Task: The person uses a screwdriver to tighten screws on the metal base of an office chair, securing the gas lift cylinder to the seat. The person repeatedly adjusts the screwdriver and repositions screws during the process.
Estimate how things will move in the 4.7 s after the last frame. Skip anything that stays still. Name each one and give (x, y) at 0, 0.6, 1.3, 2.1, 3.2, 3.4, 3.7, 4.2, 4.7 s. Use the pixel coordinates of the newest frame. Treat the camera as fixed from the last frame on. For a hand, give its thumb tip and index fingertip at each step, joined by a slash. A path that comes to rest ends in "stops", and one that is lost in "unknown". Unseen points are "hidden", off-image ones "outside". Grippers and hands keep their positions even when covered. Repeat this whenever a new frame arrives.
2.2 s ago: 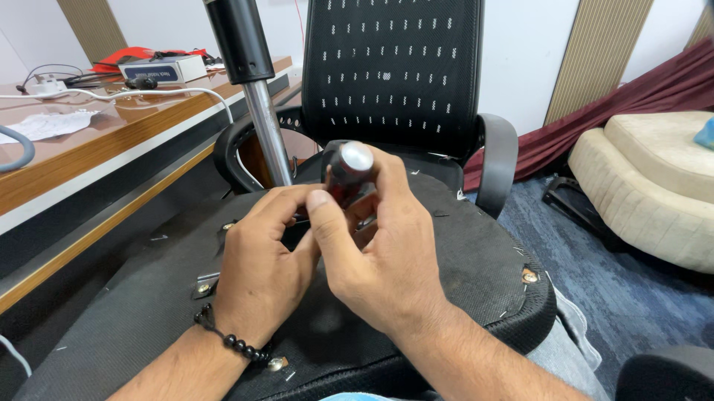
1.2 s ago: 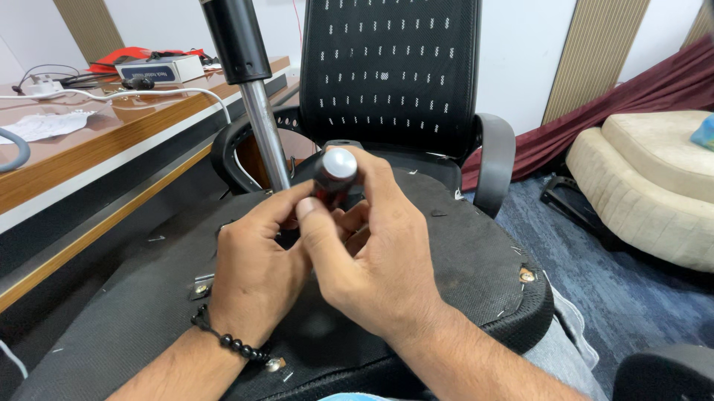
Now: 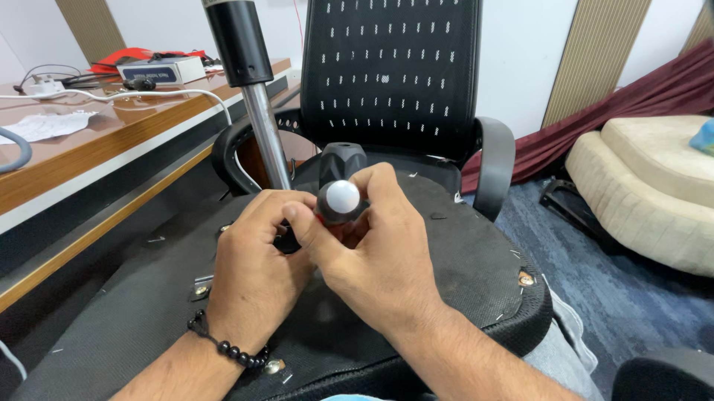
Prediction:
black and red screwdriver with silver cap: (337, 207) (332, 187) (329, 189) (322, 187) (331, 184) (334, 195) (324, 188) (310, 189) (332, 189)
left hand: (331, 235)/(315, 204) (336, 229)/(325, 198) (334, 226)/(326, 200) (323, 222)/(300, 193) (335, 221)/(310, 191) (339, 229)/(313, 198) (337, 231)/(316, 195) (331, 224)/(316, 194) (339, 227)/(315, 195)
right hand: (292, 210)/(335, 204) (307, 214)/(326, 181) (305, 212)/(316, 183) (298, 202)/(329, 197) (307, 206)/(337, 186) (298, 208)/(333, 169) (299, 207)/(320, 173) (293, 214)/(319, 174) (303, 204)/(336, 192)

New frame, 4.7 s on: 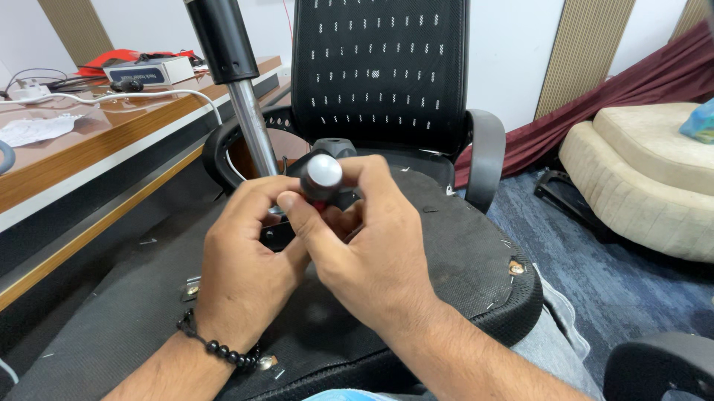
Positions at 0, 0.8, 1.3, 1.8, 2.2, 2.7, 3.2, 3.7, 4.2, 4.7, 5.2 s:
black and red screwdriver with silver cap: (320, 186) (314, 176) (304, 181) (319, 179) (323, 177) (322, 174) (314, 174) (311, 179) (307, 181) (317, 190) (324, 195)
left hand: (328, 224)/(304, 192) (319, 217)/(310, 180) (324, 215)/(307, 181) (323, 219)/(310, 184) (325, 218)/(312, 186) (320, 215)/(313, 180) (319, 218)/(311, 182) (322, 218)/(306, 176) (317, 211)/(308, 183) (329, 230)/(313, 188) (328, 227)/(316, 193)
right hand: (290, 201)/(324, 188) (298, 204)/(313, 167) (292, 209)/(307, 163) (298, 202)/(314, 165) (299, 200)/(325, 163) (298, 204)/(321, 156) (293, 205)/(319, 163) (293, 214)/(310, 166) (292, 216)/(312, 165) (287, 204)/(332, 203) (282, 201)/(324, 194)

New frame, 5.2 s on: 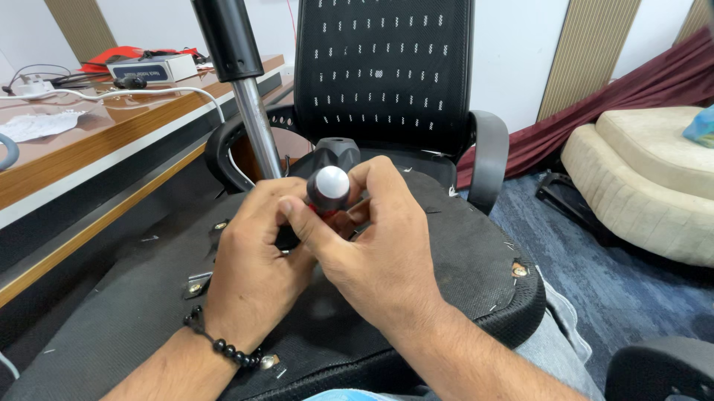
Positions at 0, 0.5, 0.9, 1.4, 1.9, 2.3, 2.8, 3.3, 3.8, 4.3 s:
black and red screwdriver with silver cap: (328, 195) (322, 200) (323, 186) (336, 182) (316, 206) (310, 187) (318, 184) (321, 193) (325, 198) (328, 196)
left hand: (332, 227)/(320, 193) (336, 229)/(319, 196) (333, 225)/(315, 198) (333, 222)/(315, 187) (326, 221)/(308, 188) (323, 221)/(314, 188) (329, 219)/(303, 176) (332, 227)/(312, 189) stops
right hand: (286, 201)/(329, 195) (281, 211)/(325, 192) (291, 200)/(326, 185) (300, 194)/(323, 175) (278, 214)/(319, 195) (284, 200)/(316, 172) (290, 206)/(311, 167) (287, 203)/(317, 183) (287, 207)/(326, 190) (288, 200)/(321, 184)

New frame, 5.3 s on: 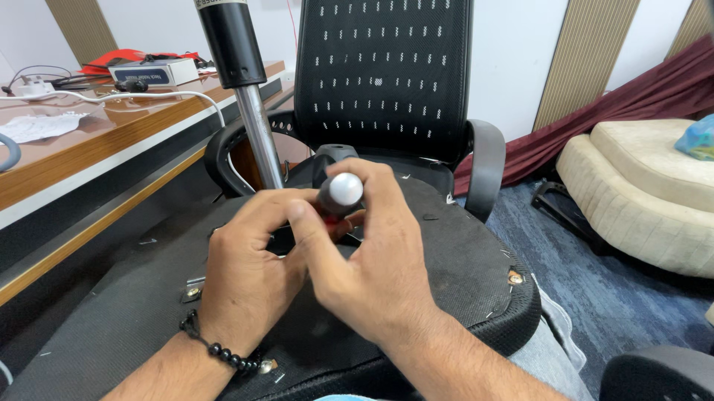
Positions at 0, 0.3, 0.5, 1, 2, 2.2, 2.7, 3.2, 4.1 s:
black and red screwdriver with silver cap: (338, 202) (347, 191) (340, 208) (326, 213) (330, 199) (330, 175) (319, 194) (331, 217) (331, 202)
left hand: (331, 230)/(320, 203) (332, 231)/(312, 194) (336, 232)/(317, 201) (330, 237)/(315, 199) (327, 230)/(315, 196) (321, 222)/(315, 188) (328, 229)/(308, 189) (338, 242)/(315, 204) (333, 239)/(317, 207)
right hand: (297, 210)/(331, 177) (310, 193)/(351, 184) (295, 210)/(344, 202) (286, 217)/(332, 206) (294, 211)/(326, 189) (317, 202)/(336, 166) (294, 219)/(324, 186) (288, 218)/(321, 200) (299, 214)/(319, 191)

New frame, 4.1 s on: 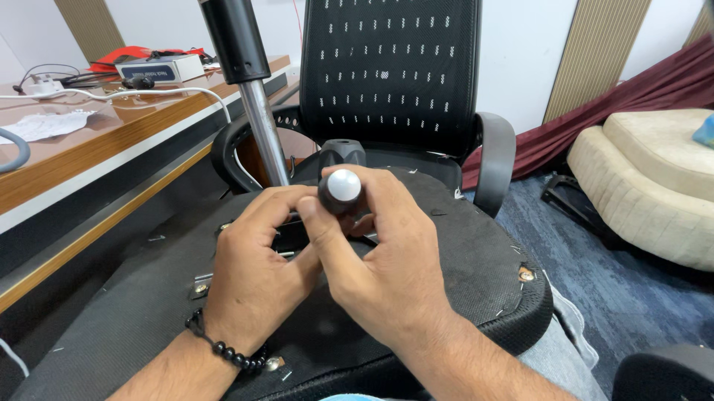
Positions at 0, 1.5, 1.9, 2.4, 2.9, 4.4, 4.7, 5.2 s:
black and red screwdriver with silver cap: (339, 196) (340, 210) (337, 208) (345, 205) (341, 178) (336, 188) (332, 213) (348, 206)
left hand: (341, 234)/(325, 201) (340, 234)/(324, 201) (342, 234)/(325, 196) (333, 233)/(321, 195) (337, 222)/(325, 179) (340, 227)/(327, 193) (338, 231)/(318, 200) (336, 231)/(328, 192)
right hand: (307, 208)/(327, 184) (297, 211)/(343, 199) (296, 213)/(337, 192) (302, 207)/(334, 191) (318, 198)/(335, 163) (301, 203)/(334, 183) (288, 216)/(329, 191) (301, 213)/(350, 199)

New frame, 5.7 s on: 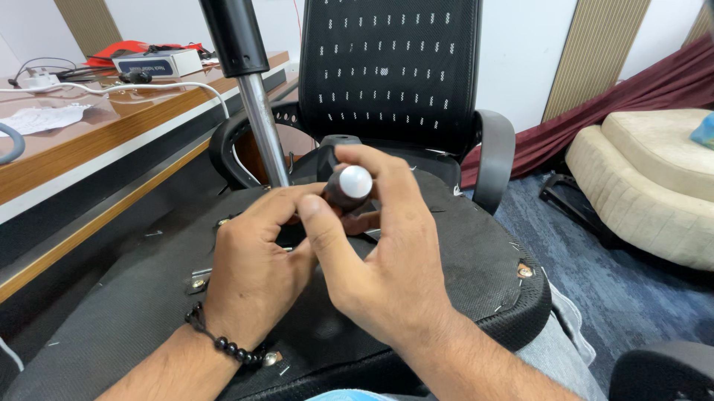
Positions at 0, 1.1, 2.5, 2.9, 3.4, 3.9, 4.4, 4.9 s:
black and red screwdriver with silver cap: (346, 193) (347, 209) (347, 217) (347, 219) (339, 214) (341, 208) (329, 211) (328, 209)
small metal screw: hidden (286, 252) (286, 252) (286, 259) (251, 237) (261, 241) (253, 235) (251, 239)
left hand: (338, 226)/(327, 187) (344, 233)/(319, 201) (285, 257)/(290, 246) (287, 257)/(270, 267) (246, 231)/(253, 236) (248, 230)/(260, 237) (243, 228)/(249, 237) (241, 235)/(244, 241)
right hand: (302, 199)/(341, 162) (307, 198)/(330, 200) (339, 186)/(353, 210) (341, 185)/(357, 211) (335, 191)/(347, 195) (347, 183)/(356, 191) (332, 194)/(344, 191) (330, 188)/(338, 188)

